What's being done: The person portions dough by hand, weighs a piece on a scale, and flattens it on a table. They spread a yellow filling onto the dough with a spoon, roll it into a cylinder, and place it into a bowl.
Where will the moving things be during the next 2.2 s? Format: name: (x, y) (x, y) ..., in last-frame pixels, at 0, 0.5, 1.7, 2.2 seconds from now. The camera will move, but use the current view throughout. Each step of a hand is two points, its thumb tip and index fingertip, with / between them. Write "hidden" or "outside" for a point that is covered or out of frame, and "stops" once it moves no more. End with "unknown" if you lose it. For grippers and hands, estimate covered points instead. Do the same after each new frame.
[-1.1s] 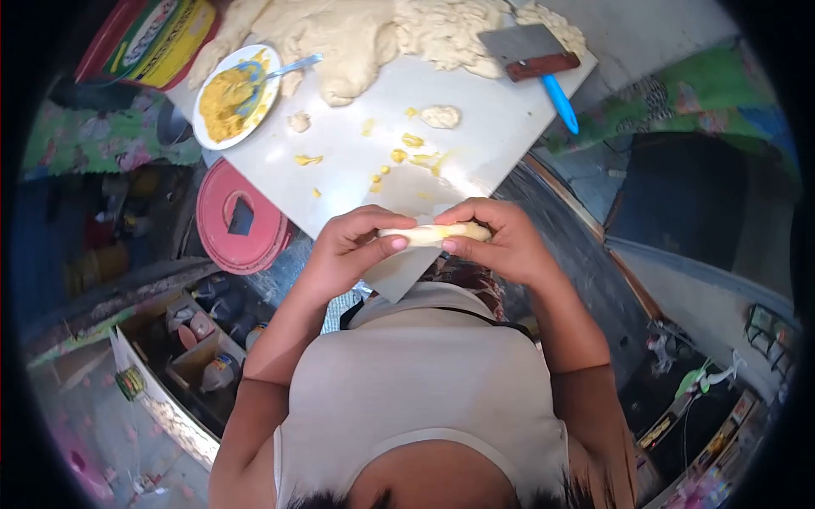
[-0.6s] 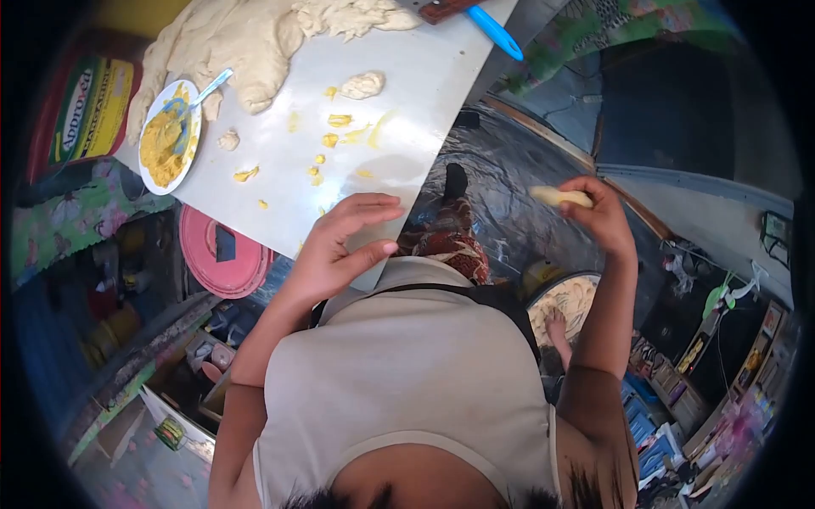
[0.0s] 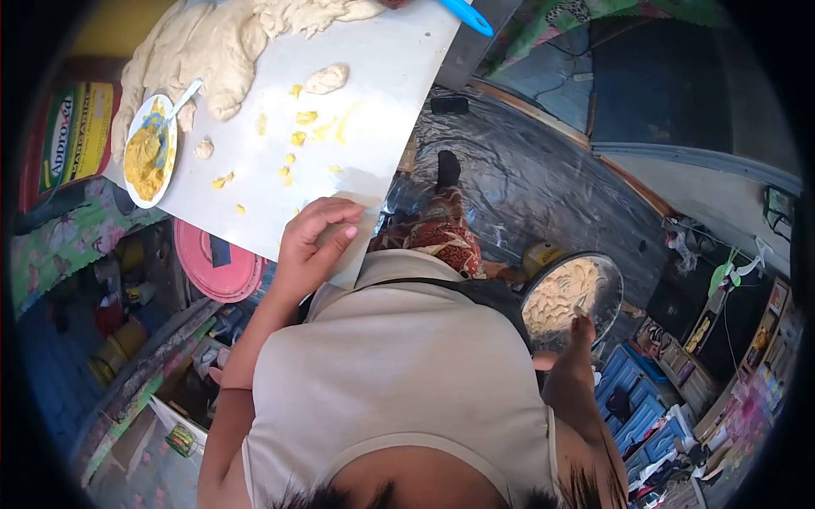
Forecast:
rolled dough cylinder with yellow filling: (581, 312) (575, 278) hidden hidden
small oval dough piece: (327, 79) (327, 79) (302, 82) hidden
left hand: (352, 231)/(359, 211) (355, 234)/(356, 210) (237, 267)/(222, 257) (224, 257)/(212, 243)
right hand: (583, 313)/(584, 312) (629, 285)/(630, 279) (309, 93)/(289, 78) (319, 170)/(284, 130)

